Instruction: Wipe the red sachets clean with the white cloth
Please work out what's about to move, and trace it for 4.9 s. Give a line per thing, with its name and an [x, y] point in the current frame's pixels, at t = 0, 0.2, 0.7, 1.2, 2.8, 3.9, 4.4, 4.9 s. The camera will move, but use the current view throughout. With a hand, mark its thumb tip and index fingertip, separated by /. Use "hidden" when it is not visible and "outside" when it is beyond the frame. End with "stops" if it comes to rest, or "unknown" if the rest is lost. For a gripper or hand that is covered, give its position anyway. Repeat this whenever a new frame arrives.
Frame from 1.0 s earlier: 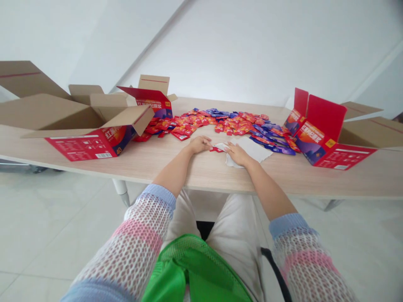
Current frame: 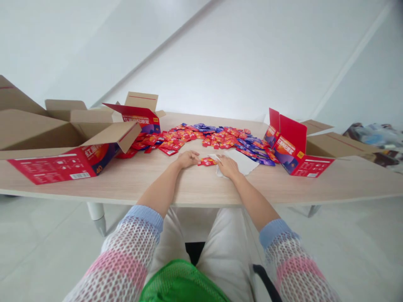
white cloth: [239, 162] [237, 163] [238, 161] [241, 161] [238, 161] [229, 159] [240, 161] [234, 161]
right hand: [217, 159]/[217, 155] [211, 161]/[209, 157] [214, 162]/[210, 156] [219, 156]/[218, 155] [216, 158]/[218, 154] [208, 166]/[203, 159] [217, 160]/[218, 154] [213, 159]/[210, 153]

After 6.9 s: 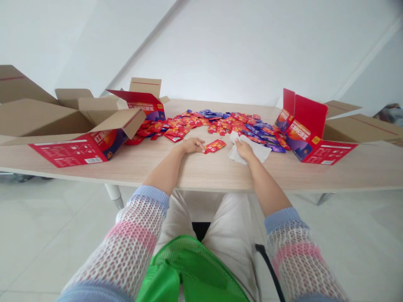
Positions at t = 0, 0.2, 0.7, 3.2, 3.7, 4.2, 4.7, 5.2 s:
white cloth: [246, 146] [247, 146] [250, 149] [246, 151] [240, 149] [236, 148] [244, 149] [244, 149]
red sachet: [215, 146] [214, 147] [214, 147] hidden hidden [203, 150] [210, 147] [211, 149]

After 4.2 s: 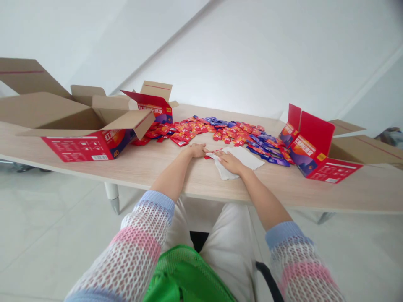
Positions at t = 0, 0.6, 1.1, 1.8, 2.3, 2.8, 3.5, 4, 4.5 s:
white cloth: [242, 159] [249, 160] [250, 160] [247, 159] [253, 160] [237, 158] [250, 158] [238, 157] [245, 168]
red sachet: [208, 157] [215, 154] [216, 157] [212, 159] [216, 157] [212, 157] [213, 158] [218, 158] hidden
right hand: [219, 159]/[213, 153] [225, 154]/[225, 149] [229, 150]/[229, 143] [222, 156]/[221, 152] [228, 153]/[229, 150] [221, 155]/[218, 148] [228, 154]/[227, 151] [240, 150]/[242, 148] [217, 158]/[221, 151]

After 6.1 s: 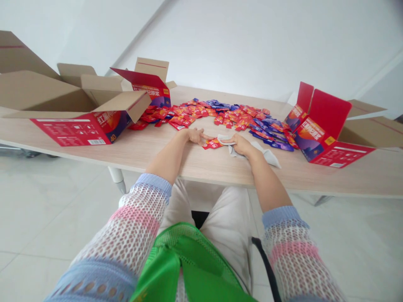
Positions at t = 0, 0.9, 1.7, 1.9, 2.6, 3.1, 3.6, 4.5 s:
white cloth: [256, 148] [249, 151] [261, 153] [257, 153] [245, 146] [250, 146] [250, 149] [246, 147]
right hand: [231, 144]/[224, 139] [225, 142]/[216, 136] [242, 136]/[236, 130] [235, 139]/[228, 133] [219, 141]/[212, 138] [226, 143]/[218, 142] [229, 140]/[219, 136] [223, 146]/[209, 143]

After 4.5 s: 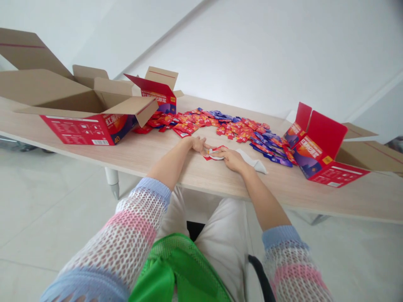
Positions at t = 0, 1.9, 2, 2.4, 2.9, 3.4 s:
white cloth: [247, 159] [266, 165] [266, 165] [263, 165] [258, 163] [250, 160]
right hand: [225, 156]/[211, 153] [243, 151]/[240, 146] [244, 150]/[241, 145] [245, 146]/[243, 140] [231, 147]/[232, 139] [216, 159]/[214, 151]

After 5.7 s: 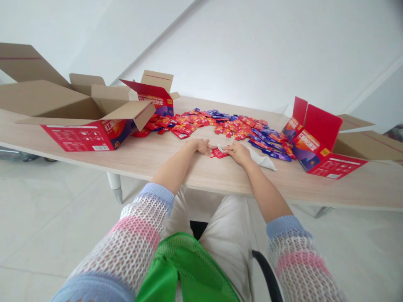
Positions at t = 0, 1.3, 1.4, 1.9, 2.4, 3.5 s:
white cloth: [256, 156] [258, 159] [261, 161] [272, 166] [251, 158] [271, 164]
right hand: [225, 150]/[223, 147] [227, 149]/[226, 149] [228, 149]/[228, 148] [244, 143]/[243, 144] [220, 153]/[216, 151] [240, 150]/[237, 148]

